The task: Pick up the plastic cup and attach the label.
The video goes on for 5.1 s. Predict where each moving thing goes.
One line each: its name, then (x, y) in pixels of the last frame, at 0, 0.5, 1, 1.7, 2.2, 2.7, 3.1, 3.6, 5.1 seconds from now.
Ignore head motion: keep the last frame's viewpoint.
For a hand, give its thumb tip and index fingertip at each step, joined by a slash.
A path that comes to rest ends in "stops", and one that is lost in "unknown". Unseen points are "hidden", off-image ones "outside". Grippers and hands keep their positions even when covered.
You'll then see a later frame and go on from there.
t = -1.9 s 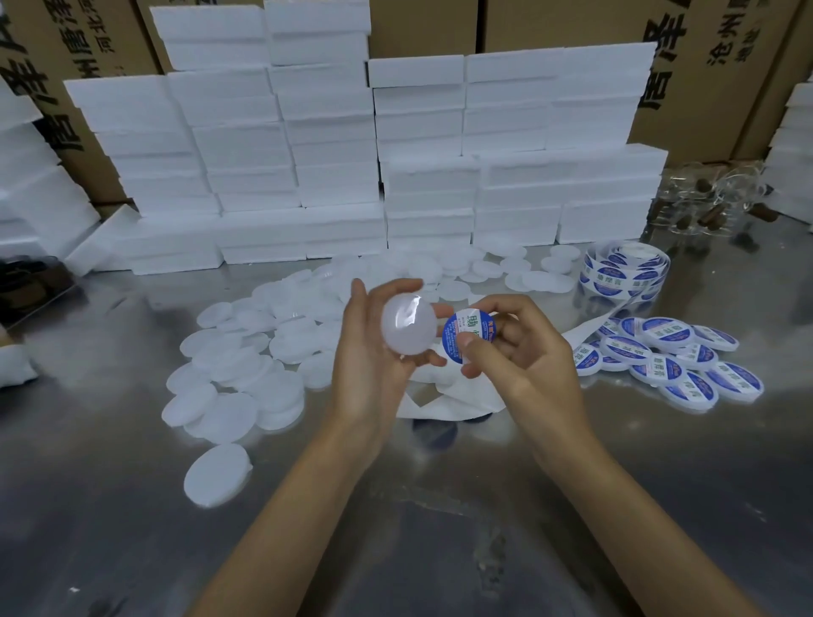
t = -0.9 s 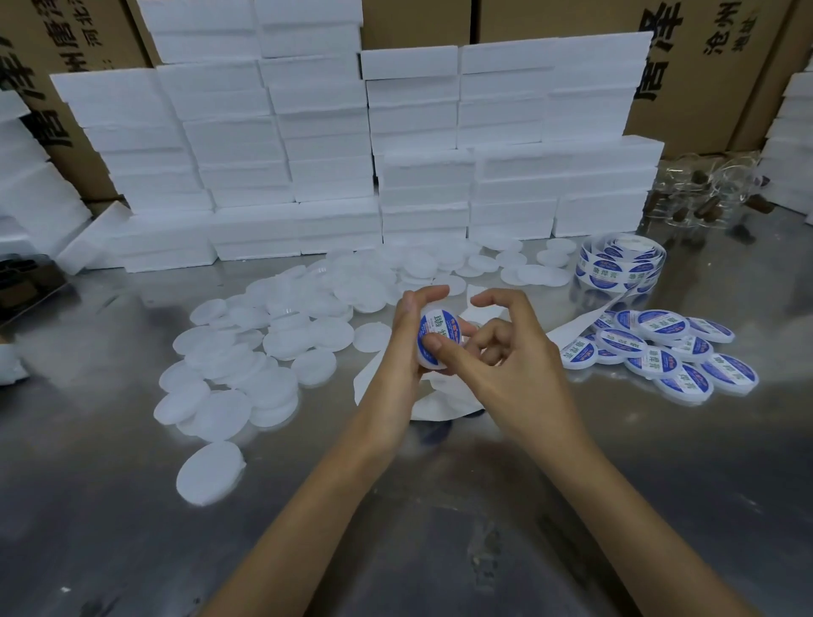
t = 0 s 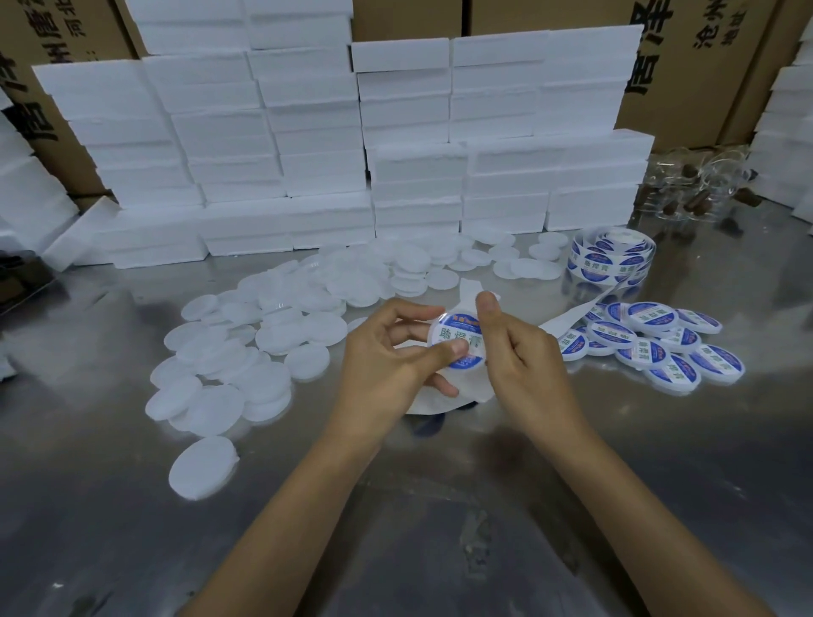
translucent round plastic cup: (457, 341) (452, 346) (450, 355) (622, 333) (614, 327) stops
translucent round plastic cup: hidden hidden hidden hidden hidden (321, 309) (445, 312) (401, 309) (392, 358)
round blue and white label: (459, 341) (452, 346) (450, 355) (622, 333) (614, 327) stops
label roll with white backing strip: (445, 396) (445, 396) (445, 396) (445, 396) (445, 396) (445, 396) (445, 396) (445, 396) (446, 370)
left hand: (462, 343)/(442, 317) (444, 327)/(444, 312) (436, 323)/(444, 319) (415, 324)/(435, 322) (331, 331)/(319, 324) (356, 305)/(342, 291) (430, 301)/(431, 312) (394, 305)/(401, 278) (423, 363)/(414, 333)
right hand: (479, 300)/(487, 362) (472, 314)/(461, 368) (457, 333)/(478, 371) (592, 329)/(566, 326) (555, 318)/(529, 323) (520, 311)/(505, 318) (463, 322)/(462, 304) (444, 362)/(449, 352) (432, 372)/(428, 334)

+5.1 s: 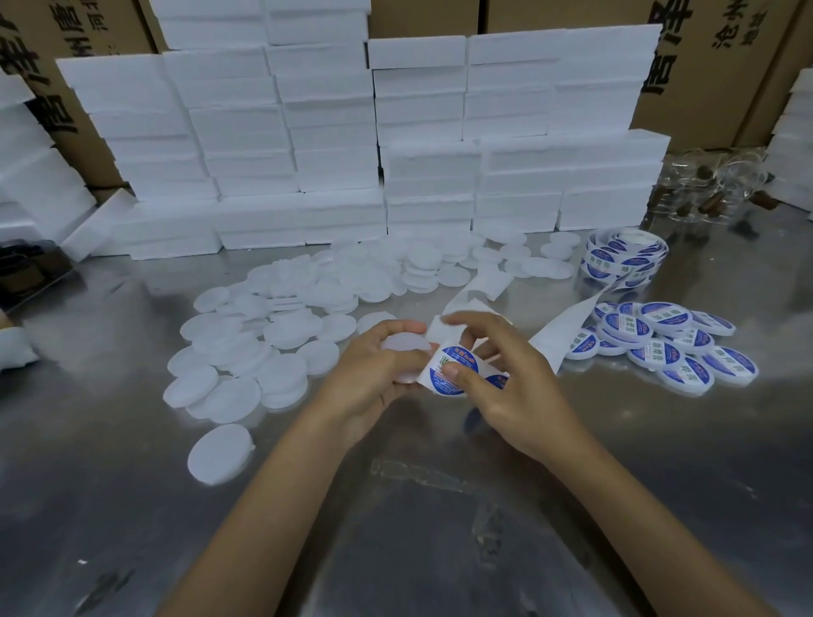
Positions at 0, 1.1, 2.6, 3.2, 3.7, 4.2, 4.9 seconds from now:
translucent round plastic cup: (405, 352) (389, 296) (464, 318) (482, 329) (625, 309) (621, 343) (621, 343)
translucent round plastic cup: (376, 324) (376, 324) (376, 324) (376, 324) (377, 323) (378, 322) (431, 302)
round blue and white label: (453, 370) (472, 320) (464, 318) (481, 329) (624, 307) (621, 343) (621, 343)
label roll with white backing strip: (464, 363) (468, 402) stops
left hand: (437, 357)/(428, 328) (347, 250)/(386, 253) (404, 282)/(460, 289) (433, 291)/(485, 300) (419, 284)/(425, 253) (383, 331)/(379, 311) (411, 274)/(449, 269)
right hand: (446, 366)/(443, 328) (464, 322)/(478, 299) (433, 318)/(458, 341) (466, 304)/(500, 366) (632, 316)/(585, 330) (599, 324)/(566, 335) (447, 328)/(465, 297)

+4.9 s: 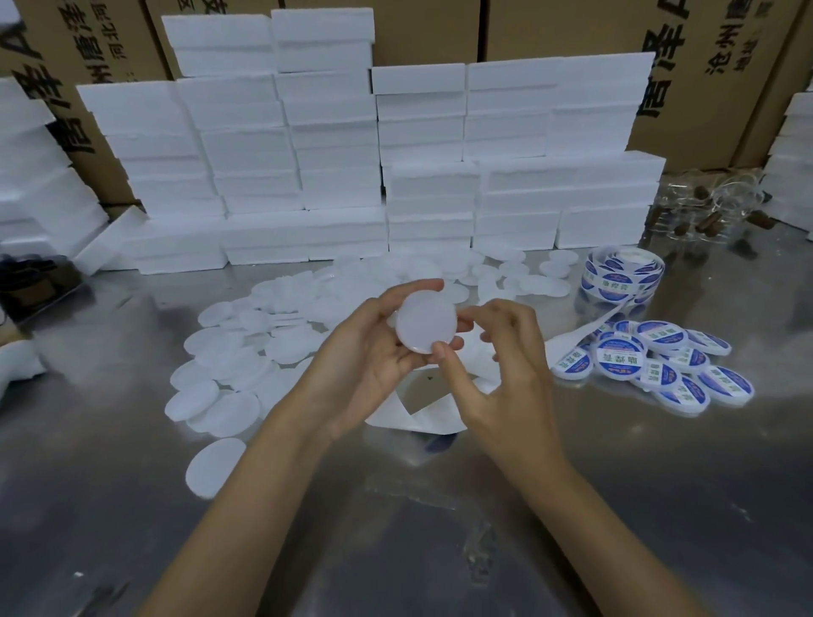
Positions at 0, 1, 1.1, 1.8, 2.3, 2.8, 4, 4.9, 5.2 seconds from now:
translucent round plastic cup: (426, 321) (390, 341) (393, 343) (394, 353) (379, 316) (404, 321) (435, 344) (501, 309) (611, 339)
round blue and white label: hidden (429, 384) (427, 385) (422, 389) (420, 314) (393, 315) (431, 342) (500, 309) (611, 338)
label roll with white backing strip: (445, 411) (453, 368) (451, 369) (436, 391) (460, 404) stops
left hand: (406, 294)/(443, 289) (426, 354)/(410, 309) (427, 358)/(409, 313) (422, 370)/(411, 325) (347, 279)/(392, 276) (369, 288)/(424, 287) (442, 339)/(450, 317) (433, 352)/(421, 283) (409, 347)/(428, 330)
right hand: (440, 346)/(458, 316) (453, 382)/(443, 375) (443, 383)/(441, 376) (451, 377)/(446, 371) (448, 320)/(462, 303) (411, 324)/(426, 305) (472, 297)/(469, 365) (522, 308)/(495, 349) (613, 345)/(575, 344)

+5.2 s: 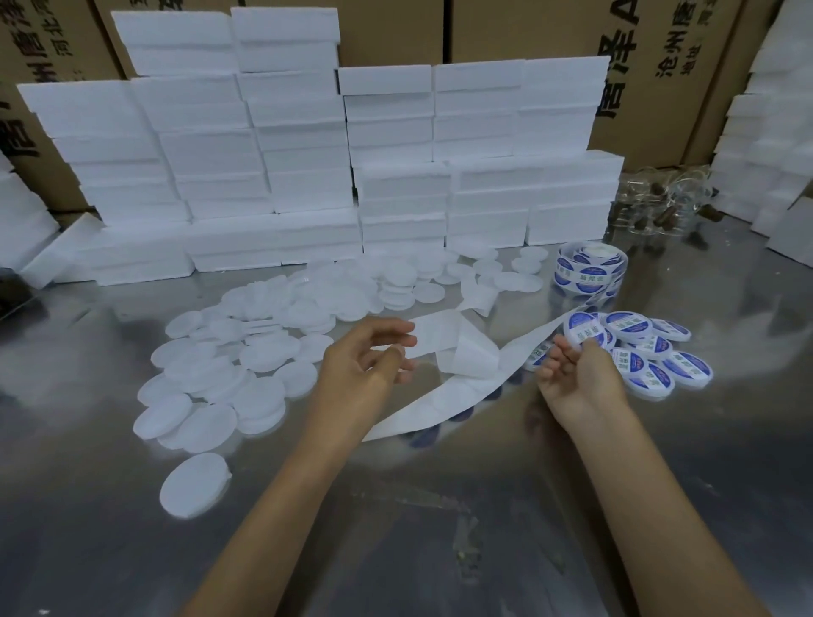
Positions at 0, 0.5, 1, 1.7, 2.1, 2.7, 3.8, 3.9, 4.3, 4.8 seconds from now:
translucent round plastic cup: (584, 331) (570, 364) stops
translucent round plastic cup: hidden (282, 330) (302, 308) (376, 319) (386, 344) (377, 352) (407, 327) (409, 328) (416, 336) (411, 330)
round blue and white label: (584, 329) (570, 363) stops
round blue and white label: hidden hidden hidden (421, 383) (419, 381) (417, 379) (416, 332) (417, 331) (419, 337) (411, 330)
label roll with white backing strip: (451, 398) (451, 398) (451, 398) (430, 370) (418, 373) (417, 380) (426, 442) stops
left hand: (389, 349)/(408, 330) (290, 331)/(296, 318) (293, 307)/(305, 308) (368, 328)/(377, 289) (404, 345)/(397, 317) (397, 364)/(387, 331) (383, 325)/(405, 299) (389, 330)/(410, 301) (389, 341)/(416, 307) (389, 333)/(402, 303)
right hand: (585, 337)/(550, 338) (548, 333)/(523, 335) (507, 324)/(491, 329) (419, 374)/(408, 377) (415, 376)/(405, 377) (414, 374)/(399, 364) (405, 333)/(424, 309) (405, 335)/(425, 310) (406, 342)/(421, 318) (395, 344)/(450, 291)

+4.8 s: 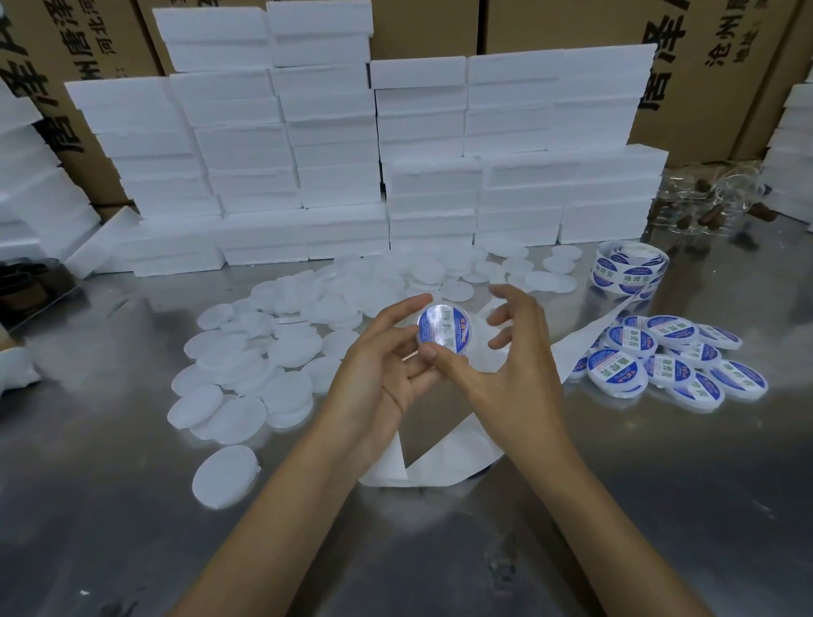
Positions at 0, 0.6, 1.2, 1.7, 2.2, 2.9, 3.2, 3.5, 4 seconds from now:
translucent round plastic cup: (443, 329) (457, 352) (431, 365) (450, 354) (633, 344) stops
translucent round plastic cup: (340, 343) (340, 343) (340, 343) (340, 343) (343, 342) (345, 341) (322, 318) (345, 289) (417, 337)
round blue and white label: (443, 329) (457, 352) (431, 365) (450, 354) (633, 343) stops
label roll with white backing strip: (462, 452) (462, 452) (462, 452) (462, 452) (462, 452) (462, 452) (462, 419) (449, 382) (472, 373)
left hand: (421, 332)/(435, 301) (454, 353)/(448, 325) (436, 332)/(423, 334) (438, 339)/(435, 308) (320, 313)/(343, 294) (341, 339)/(343, 354) (323, 302)/(325, 309) (318, 263)/(330, 266) (445, 328)/(435, 322)
right hand: (428, 344)/(485, 290) (485, 321)/(489, 378) (427, 358)/(475, 390) (462, 342)/(480, 396) (600, 333)/(576, 346) (515, 347)/(504, 351) (465, 456)/(434, 417) (456, 383)/(453, 398) (470, 358)/(460, 362)

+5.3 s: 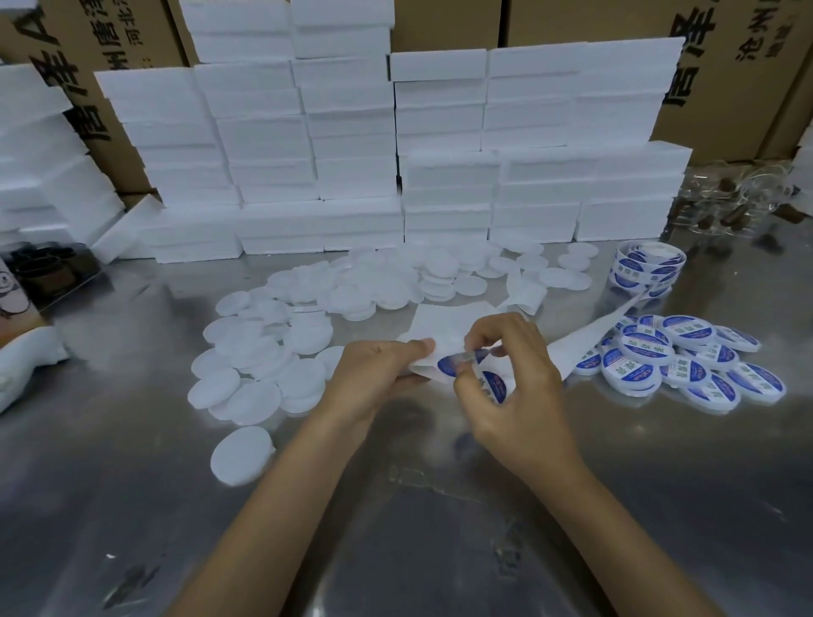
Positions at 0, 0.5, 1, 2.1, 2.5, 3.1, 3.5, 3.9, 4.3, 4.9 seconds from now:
translucent round plastic cup: hidden (395, 290) (458, 319) (473, 322) (474, 331) (478, 347) (467, 352) (473, 352) (458, 357) (614, 329)
round blue and white label: (462, 363) (497, 325) (471, 321) (474, 323) (473, 332) (477, 347) (466, 352) (472, 352) (458, 357) (613, 329)
label roll with white backing strip: (451, 356) (479, 415) stops
left hand: (432, 344)/(436, 359) (379, 299)/(384, 252) (432, 325)/(462, 290) (447, 327)/(464, 292) (452, 331)/(473, 299) (467, 344)/(467, 319) (454, 323)/(451, 332) (488, 374)/(483, 322) (449, 325)/(459, 321) (430, 348)/(460, 310)
right hand: (463, 368)/(468, 351) (485, 332)/(511, 308) (457, 322)/(482, 301) (452, 328)/(493, 288) (477, 318)/(512, 362) (465, 343)/(494, 354) (489, 330)/(491, 367) (496, 321)/(491, 374) (472, 331)/(474, 383) (616, 336)/(584, 347)

